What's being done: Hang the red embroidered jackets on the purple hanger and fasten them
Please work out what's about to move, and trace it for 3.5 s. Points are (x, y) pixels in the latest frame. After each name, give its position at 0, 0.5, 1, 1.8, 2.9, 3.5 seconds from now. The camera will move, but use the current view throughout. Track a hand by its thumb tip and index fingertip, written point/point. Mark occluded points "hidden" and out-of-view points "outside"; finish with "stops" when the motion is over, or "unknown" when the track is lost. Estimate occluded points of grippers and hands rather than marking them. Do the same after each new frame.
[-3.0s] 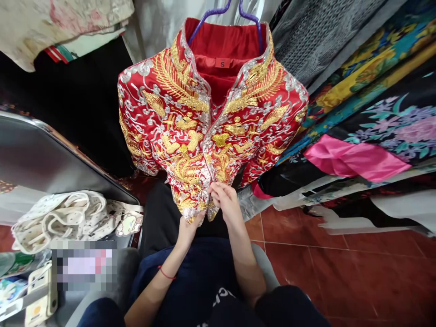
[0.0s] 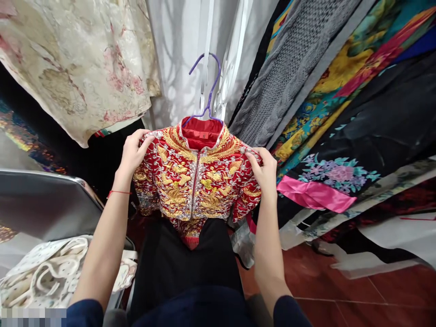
red and gold embroidered jacket: (197, 174) (196, 171) (198, 172) (196, 175) (202, 167) (202, 165)
left hand: (151, 137)/(151, 136) (146, 139)/(147, 146) (145, 144)/(144, 153) (182, 148)/(168, 150) (198, 208)/(191, 217) (194, 216)/(189, 225)
right hand: (248, 152)/(247, 153) (242, 148)/(250, 158) (244, 150)/(251, 158) (198, 154)/(195, 165) (197, 213)/(198, 222) (198, 225)/(197, 233)

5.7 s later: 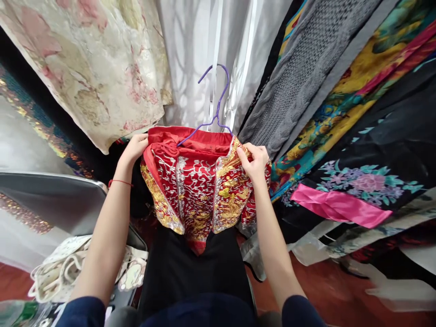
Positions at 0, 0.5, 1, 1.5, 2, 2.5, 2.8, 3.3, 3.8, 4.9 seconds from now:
red and gold embroidered jacket: (225, 186) (225, 186) (230, 187) (249, 199) (315, 268) (239, 270) (232, 283) (238, 288) (231, 289) (264, 312)
left hand: (157, 135)/(152, 142) (158, 151)/(153, 139) (146, 136)/(144, 128) (168, 168)/(168, 169) (222, 262)/(228, 266) (221, 276)/(216, 255) (216, 285)/(227, 279) unknown
right hand: (236, 148)/(238, 155) (236, 150)/(238, 156) (235, 151)/(237, 156) (276, 160)/(272, 169) outside/(394, 289) outside/(223, 285) (270, 240)/(266, 223) (284, 242)/(273, 231) outside (296, 274)/(285, 248)

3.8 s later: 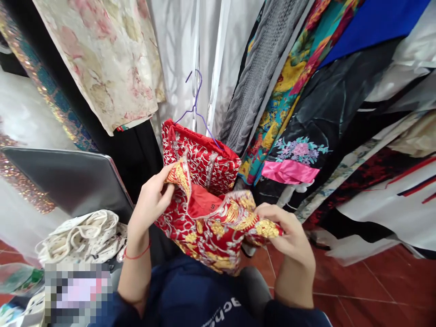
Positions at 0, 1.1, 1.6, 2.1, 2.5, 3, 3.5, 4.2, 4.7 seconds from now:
red and gold embroidered jacket: (208, 223) (227, 229) (235, 196) (158, 159) (53, 173) (64, 182) (67, 175) stops
red embroidered skirt with waist ties: (202, 162) (202, 162) (202, 162) (202, 162) (202, 162) (202, 162) (185, 160) (193, 159) (192, 160)
left hand: (173, 184)/(179, 167) (245, 193)/(257, 187) (208, 213)/(217, 195) (108, 142)/(109, 139) outside (60, 157)/(68, 157) (163, 122)/(166, 121) (169, 138)/(172, 140) (171, 148)/(173, 139)
right hand: (261, 223)/(256, 221) (243, 198)/(241, 189) (263, 179)/(265, 175) (156, 138)/(152, 115) (74, 177)/(51, 168) (96, 204)/(80, 196) (160, 155)/(167, 152) (210, 174)/(212, 188) (205, 173)/(206, 173)

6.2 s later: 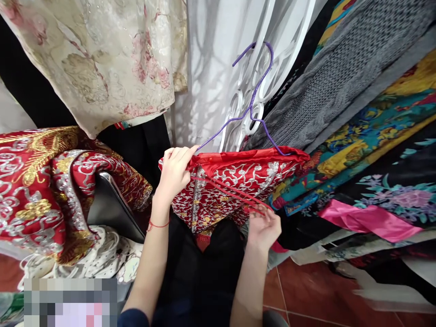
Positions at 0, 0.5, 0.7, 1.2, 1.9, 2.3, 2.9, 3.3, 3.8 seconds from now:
red embroidered skirt with waist ties: (228, 184) (235, 186) (236, 187) (237, 186) (234, 184) (229, 188) (230, 191) (239, 215) (237, 233)
left hand: (185, 169)/(201, 149) (202, 152)/(199, 160) (200, 150)/(196, 164) (201, 149)/(195, 164) (202, 153)/(198, 154) (181, 150)/(186, 142) (165, 157)/(166, 147) (200, 175)/(199, 175) (229, 220)/(214, 206)

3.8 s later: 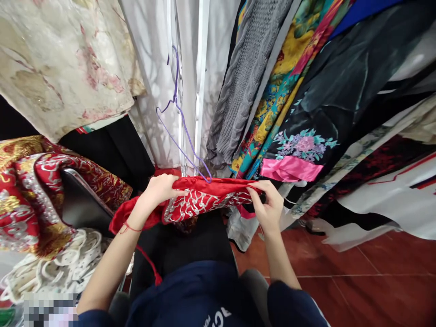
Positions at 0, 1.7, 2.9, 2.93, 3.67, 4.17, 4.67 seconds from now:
red embroidered skirt with waist ties: (194, 202) (115, 186) outside outside outside (55, 196) (142, 213)
left hand: (188, 193)/(177, 186) (12, 139)/(10, 119) outside outside unknown

